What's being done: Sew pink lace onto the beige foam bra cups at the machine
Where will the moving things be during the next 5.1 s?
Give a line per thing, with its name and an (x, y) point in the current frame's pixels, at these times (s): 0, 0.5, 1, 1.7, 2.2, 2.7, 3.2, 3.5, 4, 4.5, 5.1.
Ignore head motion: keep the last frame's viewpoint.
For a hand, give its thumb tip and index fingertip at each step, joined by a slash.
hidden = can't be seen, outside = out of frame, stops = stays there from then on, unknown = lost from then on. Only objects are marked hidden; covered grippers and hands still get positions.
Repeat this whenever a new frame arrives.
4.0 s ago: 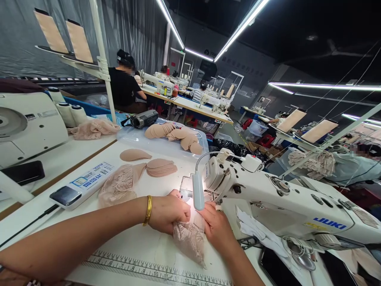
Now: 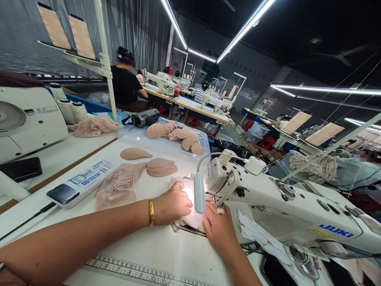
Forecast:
foam bra cup with pink lace: (190, 205) (191, 205) (191, 204) (188, 198) (188, 199) (191, 186) (192, 180) stops
pink lace piece: (118, 186) (118, 186) (118, 186) (118, 186) (118, 186) (118, 186) (115, 201) (134, 247) (147, 232) (150, 228) (154, 251)
beige foam bra cup: (161, 165) (161, 165) (161, 165) (161, 165) (161, 165) (161, 165) (161, 165) (161, 165) (164, 168) (161, 177) (155, 236)
left hand: (177, 207)/(183, 214) (179, 207)/(185, 214) (179, 208)/(187, 214) (185, 225)/(182, 229) (184, 209)/(183, 214) (177, 217)/(176, 218) (122, 233)/(125, 233) (126, 280)/outside (151, 174)/(159, 166) (153, 179)/(154, 180) (156, 233)/(165, 224)
right hand: (209, 215)/(198, 208) (209, 215)/(200, 203) (211, 212)/(205, 205) (206, 225)/(196, 229) (204, 219)/(194, 214) (203, 220)/(194, 214) (192, 232)/(184, 225) (157, 258)/(141, 259) (170, 218)/(173, 224) (180, 207)/(177, 217) (177, 233)/(173, 235)

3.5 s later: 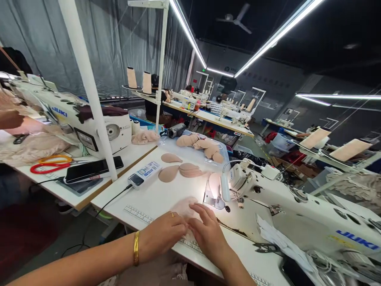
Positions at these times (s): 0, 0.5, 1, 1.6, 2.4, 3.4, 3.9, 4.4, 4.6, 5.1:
pink lace piece: (185, 213) (189, 208) (189, 207) (195, 218) (197, 198) (192, 190) stops
beige foam bra cup: (190, 169) (192, 170) (192, 176) (189, 218) (195, 202) (203, 208) hidden hidden hidden hidden
left hand: (180, 231)/(182, 238) (187, 172)/(192, 166) (191, 174)/(191, 175) (195, 209)/(201, 205) (193, 174)/(196, 173) (208, 207)/(205, 207) (209, 206)/(205, 206) (209, 204)/(205, 205) (207, 204)/(205, 205) (208, 205)/(205, 201)
right hand: (198, 224)/(188, 222) (205, 201)/(205, 208) (210, 196)/(207, 204) (211, 209)/(208, 211) unknown

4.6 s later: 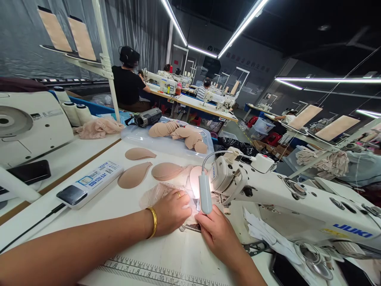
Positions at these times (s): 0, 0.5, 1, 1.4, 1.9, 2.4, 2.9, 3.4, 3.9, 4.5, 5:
pink lace piece: (164, 196) (161, 197) (162, 196) (163, 195) (163, 195) (177, 188) (178, 186) (178, 185) (178, 184) (157, 205) (142, 193)
left hand: (185, 212)/(182, 215) (187, 213)/(183, 208) (187, 214)/(179, 212) (186, 213)/(179, 218) (187, 213)/(180, 215) (193, 210)/(189, 211) (195, 206)/(190, 208) (192, 206)/(191, 210) (191, 201)/(193, 202) (147, 224)/(162, 215) (196, 191)/(205, 189)
right hand: (205, 221)/(200, 227) (204, 223)/(200, 228) (202, 221)/(192, 218) (201, 221)/(191, 216) (202, 221)/(191, 217) (207, 215)/(202, 221) (208, 214)/(202, 218) (208, 217)/(200, 218) (208, 214)/(202, 219) (172, 231)/(180, 212) (204, 227)/(199, 221)

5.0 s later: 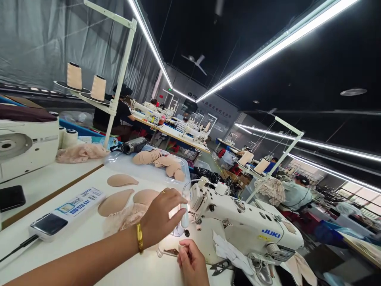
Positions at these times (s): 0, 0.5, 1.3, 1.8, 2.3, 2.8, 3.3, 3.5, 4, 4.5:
black thread snips: (221, 267) (221, 267) (221, 267) (221, 267) (221, 267) (221, 267) (221, 267) (221, 267) (221, 267) (214, 256)
left hand: (183, 207)/(188, 206) (198, 203)/(203, 201) (183, 238)/(188, 246) (196, 205)/(198, 208) (189, 202)/(185, 209) (177, 243)/(179, 242) outside (174, 240)/(177, 248) (180, 241)/(186, 245) (178, 245)/(175, 253)
right hand: (183, 247)/(178, 246) (181, 244)/(176, 247) (181, 246)/(177, 252) (181, 245)/(176, 249) (181, 246)/(175, 250) (193, 241)/(187, 243) (188, 252)/(183, 259) (188, 249)/(188, 260) (191, 258)/(193, 272) (223, 263)/(216, 261)

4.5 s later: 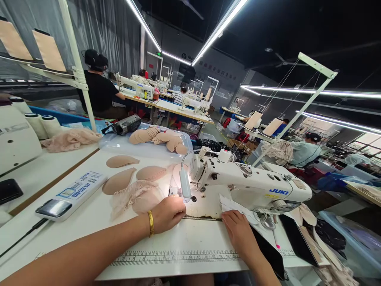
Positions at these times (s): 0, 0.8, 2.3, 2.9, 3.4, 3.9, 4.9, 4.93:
black thread snips: (219, 215) (207, 205) (214, 201) stops
left hand: (182, 212)/(180, 219) (180, 199)/(177, 206) (179, 195)/(178, 200) stops
right hand: (227, 220)/(221, 219) (205, 206)/(207, 207) (185, 193)/(187, 197) stops

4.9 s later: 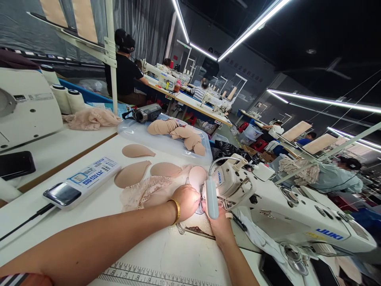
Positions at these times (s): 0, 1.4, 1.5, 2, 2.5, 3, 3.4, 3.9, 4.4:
pink lace piece: (148, 192) (148, 192) (148, 192) (148, 192) (148, 192) (162, 199) (156, 194) (170, 193) (174, 193)
beige foam bra cup: (158, 199) (158, 199) (158, 199) (158, 199) (158, 199) (166, 210) hidden hidden hidden
right hand: (202, 202)/(202, 203) (202, 204)/(205, 213) (202, 204)/(206, 213) (203, 202)/(202, 208) (204, 200)/(203, 208) (221, 217)/(221, 213) (222, 224)/(221, 219) (202, 221)/(194, 212) (204, 227)/(192, 225)

